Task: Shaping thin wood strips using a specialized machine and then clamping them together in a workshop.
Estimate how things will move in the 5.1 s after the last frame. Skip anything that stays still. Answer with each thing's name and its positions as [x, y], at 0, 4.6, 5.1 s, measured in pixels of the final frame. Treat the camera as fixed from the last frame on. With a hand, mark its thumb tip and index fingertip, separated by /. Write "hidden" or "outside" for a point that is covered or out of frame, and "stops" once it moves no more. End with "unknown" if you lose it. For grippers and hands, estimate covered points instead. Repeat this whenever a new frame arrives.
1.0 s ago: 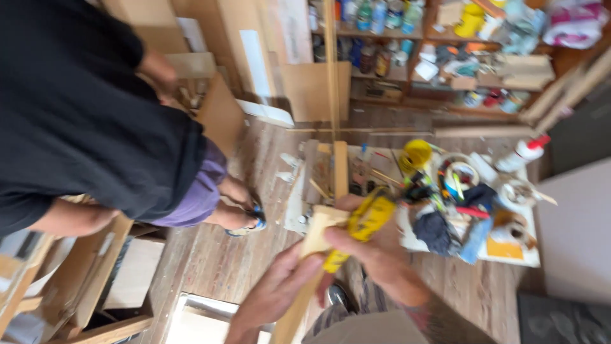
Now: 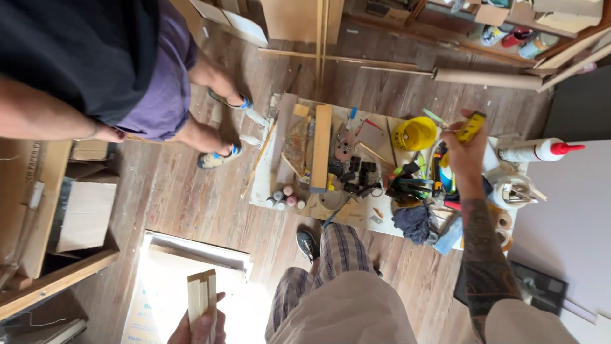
bundle of pale wood strips: [201, 308] hidden outside
yellow spring clamp: [467, 132] outside outside
right hand: [443, 135]/[461, 113] outside unknown

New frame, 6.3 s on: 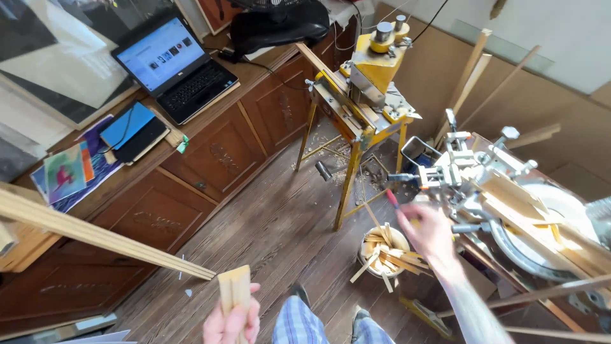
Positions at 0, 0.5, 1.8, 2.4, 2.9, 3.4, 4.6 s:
bundle of pale wood strips: [235, 304] [202, 151] [260, 60] [267, 37] [266, 39] [269, 44] [278, 42]
yellow spring clamp: [416, 223] [357, 105] [360, 130] [318, 65] [303, 49] [308, 54] [316, 57]
pencil with red cap: [394, 202] [328, 94] stops
small wood block: hidden hidden hidden [325, 56] [314, 35] [318, 39] [330, 41]
left hand: [246, 306]/[256, 287] [204, 154]/[214, 148] [280, 54]/[290, 69] [290, 34]/[297, 54] [291, 39]/[295, 59] [296, 42]/[298, 62] [299, 40]/[301, 55]
right hand: [396, 214]/[397, 214] [333, 96]/[333, 106] [339, 118]/[343, 113] [329, 57]/[333, 57] [311, 40]/[314, 39] [314, 44]/[319, 43] [328, 46]/[331, 44]

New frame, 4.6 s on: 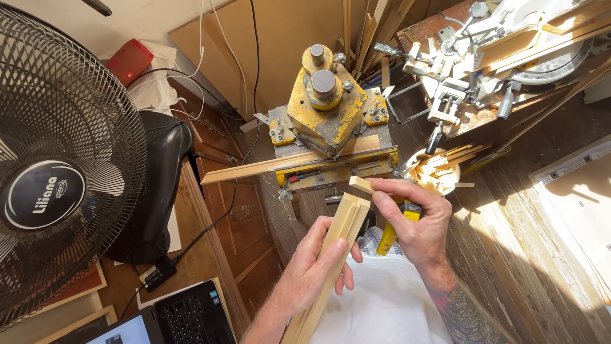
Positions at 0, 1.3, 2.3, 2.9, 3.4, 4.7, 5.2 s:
bundle of pale wood strips: [326, 272] [331, 265] [336, 262] [332, 262] [308, 266] [326, 264] [326, 266]
yellow spring clamp: [397, 226] [396, 230] [407, 223] [402, 219] [360, 141] [382, 234] [384, 236]
small wood block: [362, 184] [358, 195] [374, 184] [380, 178] [331, 124] stops
left hand: [344, 238]/[349, 235] [352, 230]/[355, 232] [353, 230]/[353, 235] [353, 230]/[355, 234] [322, 229]/[328, 231] [344, 234]/[340, 248] [345, 230]/[340, 249]
right hand: [376, 195]/[371, 187] [365, 210]/[370, 198] [387, 196]/[384, 187] [393, 191]/[391, 180] [340, 130]/[339, 125] [344, 221]/[356, 227] [345, 220]/[354, 224]

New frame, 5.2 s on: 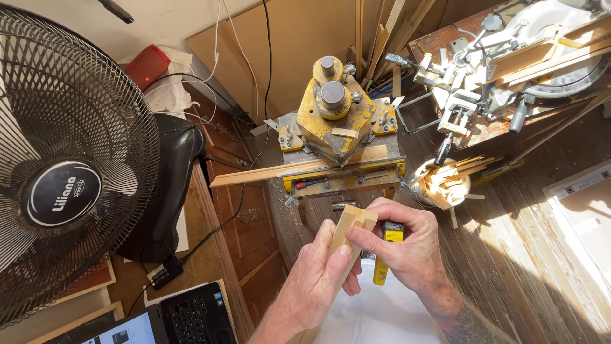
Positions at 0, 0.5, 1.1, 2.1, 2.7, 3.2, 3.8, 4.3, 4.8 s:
bundle of pale wood strips: [329, 275] [328, 277] [325, 280] [320, 281] [307, 275] [304, 286] [314, 283] [317, 280] [318, 278]
yellow spring clamp: [388, 248] [389, 245] [405, 241] [426, 261] [391, 309] [441, 199] [409, 211] [404, 209] [403, 210]
left hand: [349, 241]/[344, 259] [350, 236]/[344, 252] [346, 242]/[344, 255] [338, 248]/[335, 261] [334, 230]/[333, 242] [346, 243]/[334, 256] [359, 244]/[345, 253] [363, 241]/[347, 249] [364, 238]/[347, 246]
right hand: [350, 231]/[358, 234] [352, 225]/[360, 230] [357, 240]/[362, 204] [428, 219]/[421, 225] [380, 323]/[367, 313] [436, 215]/[442, 203] [427, 201]/[428, 189] [422, 204]/[421, 183] [421, 205]/[422, 183]

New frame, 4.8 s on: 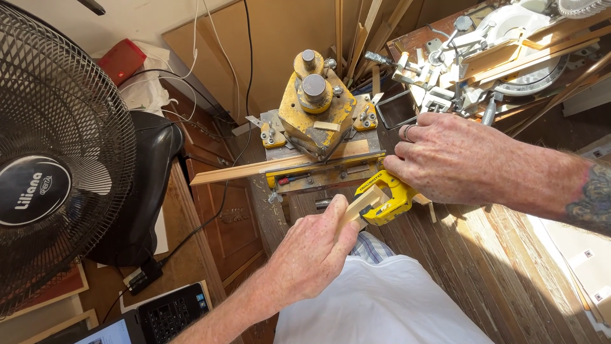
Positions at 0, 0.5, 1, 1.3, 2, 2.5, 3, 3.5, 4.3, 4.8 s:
bundle of pale wood strips: [311, 263] [312, 259] [320, 252] [318, 265] [327, 266] [331, 266] [329, 264] [330, 262] [232, 117] [305, 168]
yellow spring clamp: [391, 195] [390, 193] [393, 178] [382, 167] [387, 174] [382, 171] [380, 170] [380, 166] [215, 85] [63, 11]
left hand: [356, 221]/[340, 230] [354, 219]/[338, 227] [348, 224]/[334, 233] [349, 220]/[354, 229] [354, 223]/[366, 225] [352, 222]/[365, 223] [351, 220]/[364, 223] [350, 217]/[357, 224] outside [156, 67]/[184, 68]
right hand: [409, 190]/[410, 168] [405, 172]/[407, 167] [454, 217]/[478, 186] [382, 218]/[387, 195] [397, 222]/[379, 199] [399, 219]/[377, 193] [393, 221]/[379, 192] [394, 220]/[377, 196] [266, 208]/[278, 169] [354, 211]/[357, 181]

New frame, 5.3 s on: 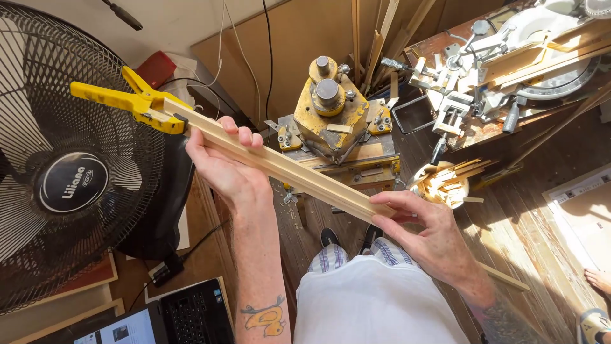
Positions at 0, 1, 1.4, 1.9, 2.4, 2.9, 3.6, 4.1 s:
bundle of pale wood strips: [334, 193] [366, 202] [395, 218] [402, 229] [368, 207] [291, 218] [278, 214] [309, 208]
yellow spring clamp: [134, 102] [187, 132] [230, 233] [248, 277] [246, 315] outside outside outside
pencil with red cap: [306, 184] [306, 184] [306, 184] [306, 184] [306, 184] [306, 184] [306, 184] [386, 202]
left hand: [197, 130]/[214, 126] [247, 166]/[258, 166] [384, 231]/[376, 210] [386, 243]/[384, 234] [353, 233]/[344, 240] [282, 255]/[281, 266] [271, 255]/[270, 260] [290, 257]/[287, 248]
right hand: [376, 223]/[371, 197] [400, 220]/[391, 198] [408, 224]/[393, 209] [406, 235]/[385, 222] [417, 184]/[413, 182] [319, 191]/[311, 187] [314, 190]/[304, 181] [365, 210]/[368, 198]

